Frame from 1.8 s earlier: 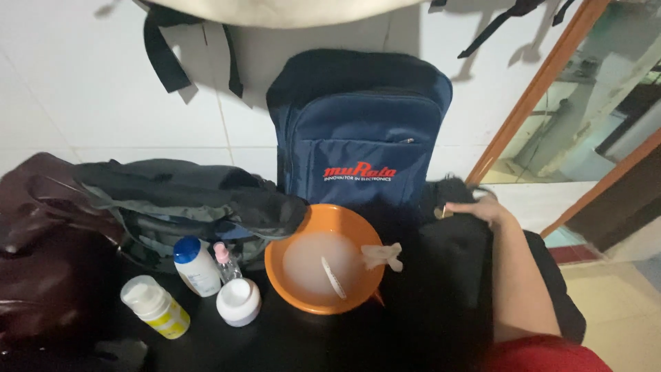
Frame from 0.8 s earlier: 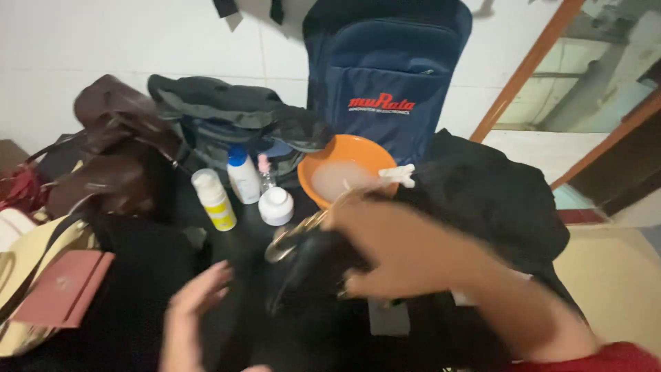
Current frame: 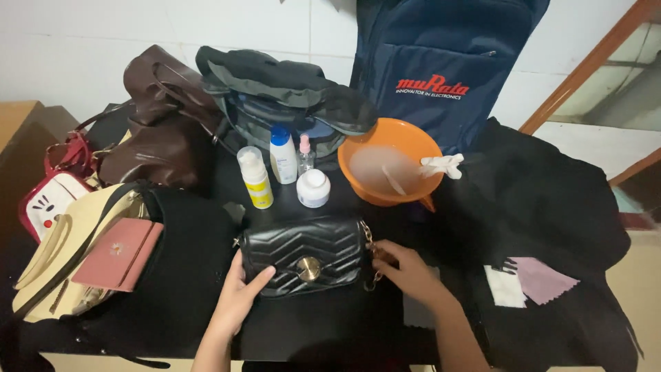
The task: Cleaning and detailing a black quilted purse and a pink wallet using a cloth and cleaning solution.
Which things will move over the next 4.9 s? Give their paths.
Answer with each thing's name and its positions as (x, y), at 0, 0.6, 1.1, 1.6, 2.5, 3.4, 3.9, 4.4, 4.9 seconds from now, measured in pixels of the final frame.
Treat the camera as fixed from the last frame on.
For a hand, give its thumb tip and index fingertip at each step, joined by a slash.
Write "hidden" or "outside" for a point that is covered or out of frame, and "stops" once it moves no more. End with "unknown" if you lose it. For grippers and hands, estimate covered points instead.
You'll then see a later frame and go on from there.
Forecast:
black quilted purse with gold chain: (304, 256) (306, 268) (304, 274) (306, 273) (307, 267) (328, 272) stops
flat black leather bag: (547, 325) (547, 325) (547, 325) (547, 325) (542, 325) (552, 326) (586, 317) (571, 332) (560, 333)
left hand: (271, 267)/(262, 240) (265, 253)/(267, 248) (266, 257)/(267, 250) (266, 259)/(266, 250) (272, 258)/(271, 253) (444, 316)/(446, 277) (567, 344)/(538, 310) outside/(533, 340) (369, 342)/(360, 338)
right hand: (375, 262)/(363, 247) (489, 243)/(516, 198) (495, 190)/(488, 164) (481, 223)/(484, 183) (571, 342)/(577, 341) (576, 340)/(584, 331) (575, 316)/(589, 307) (585, 334)/(588, 321) outside

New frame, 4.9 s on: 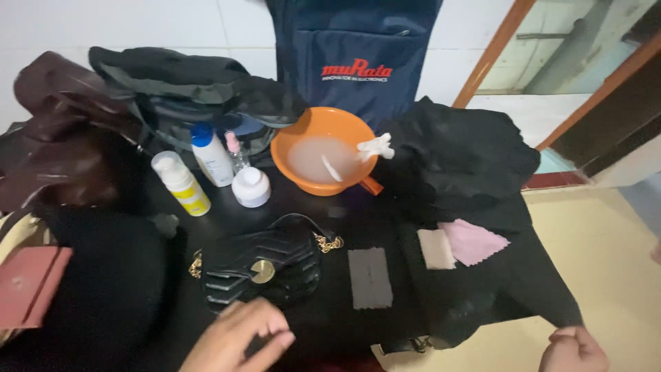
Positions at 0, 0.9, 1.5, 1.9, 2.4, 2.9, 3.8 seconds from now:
flat black leather bag: (491, 289) (468, 277) stops
left hand: (293, 334)/(283, 332) (252, 277)/(248, 249) (243, 234)/(243, 238) (227, 192)/(226, 211) (147, 246)/(189, 262) (169, 272)/(196, 254) (254, 332)/(270, 302)
right hand: (558, 340)/(549, 336) (254, 282)/(256, 244) (255, 291)/(281, 235) (266, 304)/(294, 247) (318, 274)/(321, 263) (313, 289)/(312, 292) (315, 256)/(324, 246)

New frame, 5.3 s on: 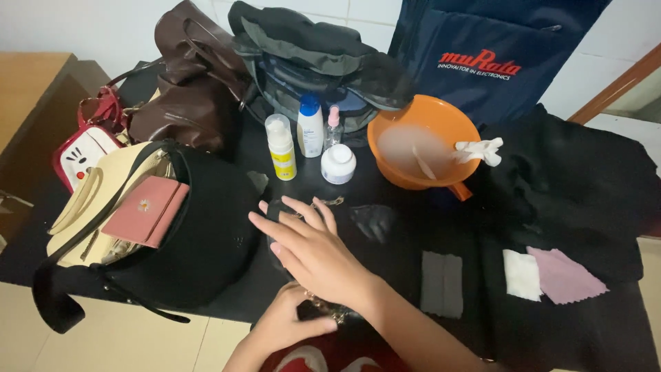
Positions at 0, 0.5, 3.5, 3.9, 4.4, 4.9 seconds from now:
black quilted purse with gold chain: (346, 248) (364, 250) (359, 264) stops
pink wallet with daisy: (146, 210) (146, 210) (146, 210) (151, 206) (148, 205) (170, 210)
left hand: (337, 317)/(336, 293) (347, 285)/(331, 300) (382, 371)/(370, 365) (163, 230)/(136, 216) (169, 223)/(110, 210) (192, 244)/(131, 208)
right hand: (278, 245)/(251, 219) (297, 219)/(272, 199) (494, 299)/(494, 288) (484, 294)/(476, 290) (486, 289)/(493, 279) (477, 287)/(483, 278)

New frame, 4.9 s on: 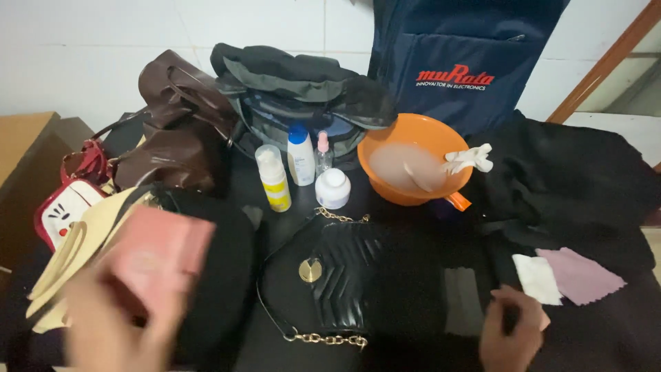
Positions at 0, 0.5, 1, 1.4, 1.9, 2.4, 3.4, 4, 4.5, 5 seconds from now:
pink wallet with daisy: (160, 256) (390, 268) (374, 260) (376, 261) (363, 257) (332, 256) (316, 260) (323, 254) (343, 245) (340, 245)
left hand: (186, 289)/(116, 257) (389, 286)/(371, 257) (346, 264)/(353, 263) (310, 251)/(328, 240) (268, 246)/(333, 219) (326, 256)/(311, 237) (300, 261)/(291, 245) (285, 257)/(299, 242) (321, 246)/(338, 225) (324, 250)/(342, 228)
right hand: (495, 300)/(499, 289) (407, 269)/(401, 268) (413, 260)/(418, 221) (451, 257)/(426, 239) (419, 265)/(395, 287) (395, 289)/(361, 285) (345, 192)/(329, 181) (377, 203)/(373, 188) (393, 246)/(369, 232) (385, 249)/(370, 234)

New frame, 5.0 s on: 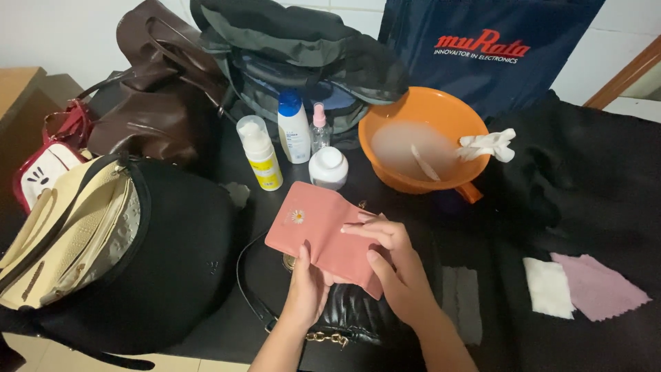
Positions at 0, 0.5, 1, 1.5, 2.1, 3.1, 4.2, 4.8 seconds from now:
left hand: (304, 243)/(330, 217) (303, 246)/(326, 217) (305, 245)/(327, 217) (311, 248)/(324, 219) (301, 233)/(325, 215) (303, 237)/(325, 219) (311, 243)/(319, 218) (324, 255)/(328, 223)
right hand: (371, 250)/(355, 230) (371, 250)/(358, 229) (374, 247)/(362, 224) (375, 248)/(364, 229) (417, 267)/(410, 245) (409, 275)/(397, 254) (405, 292)/(388, 259) (349, 260)/(327, 239)

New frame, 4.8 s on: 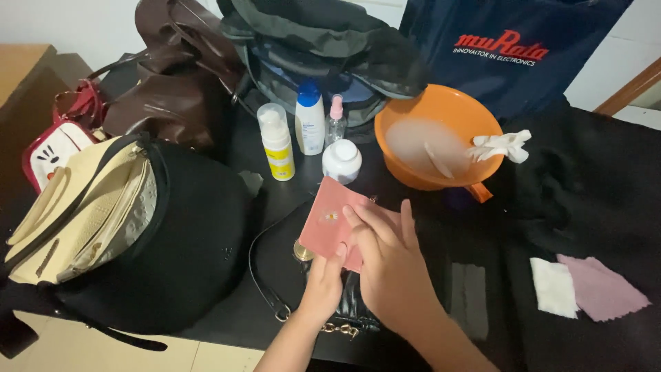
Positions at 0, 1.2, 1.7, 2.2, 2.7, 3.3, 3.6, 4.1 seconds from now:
pink wallet with daisy: (341, 225) (343, 228) (363, 235) (370, 235) (362, 234) (358, 233) (364, 232) (365, 232)
folded white cloth: (555, 287) (555, 287) (550, 278) (455, 251) (427, 253) (403, 239) (396, 283) (390, 291)
left hand: (341, 245)/(344, 214) (325, 250)/(322, 215) (354, 240)/(348, 215) (350, 222)/(366, 214) (351, 227)/(351, 210) stops
right hand: (368, 250)/(347, 229) (456, 268)/(467, 241) (548, 291)/(560, 287) (465, 265)/(462, 247) (423, 267)/(415, 254) (406, 257)/(388, 237) (414, 299)/(395, 293) (404, 303)/(380, 295)

